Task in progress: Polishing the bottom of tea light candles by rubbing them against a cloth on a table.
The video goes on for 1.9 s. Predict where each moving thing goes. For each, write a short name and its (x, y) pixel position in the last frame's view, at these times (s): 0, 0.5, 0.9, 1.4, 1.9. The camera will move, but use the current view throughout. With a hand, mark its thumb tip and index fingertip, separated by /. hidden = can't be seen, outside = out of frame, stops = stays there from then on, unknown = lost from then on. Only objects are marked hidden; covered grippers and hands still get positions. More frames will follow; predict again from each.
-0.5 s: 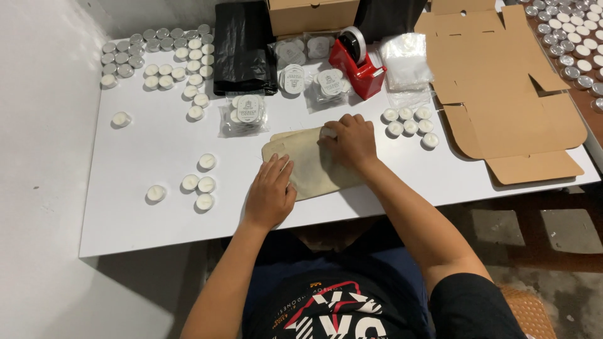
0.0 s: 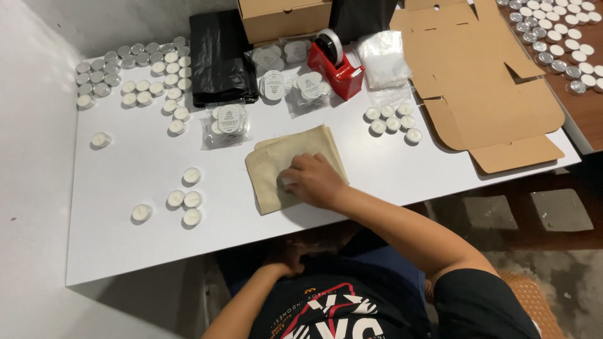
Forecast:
tea light candle: (287, 179) (299, 153) (299, 154) (305, 142) (298, 190)
left hand: (302, 267)/(315, 245) (320, 264)/(320, 255) (325, 253)/(326, 251) (327, 241)/(332, 245) (322, 279)/(314, 284)
right hand: (289, 186)/(284, 180) (301, 158)/(298, 146) (298, 159)/(298, 147) (307, 148)/(304, 137) (298, 193)/(294, 189)

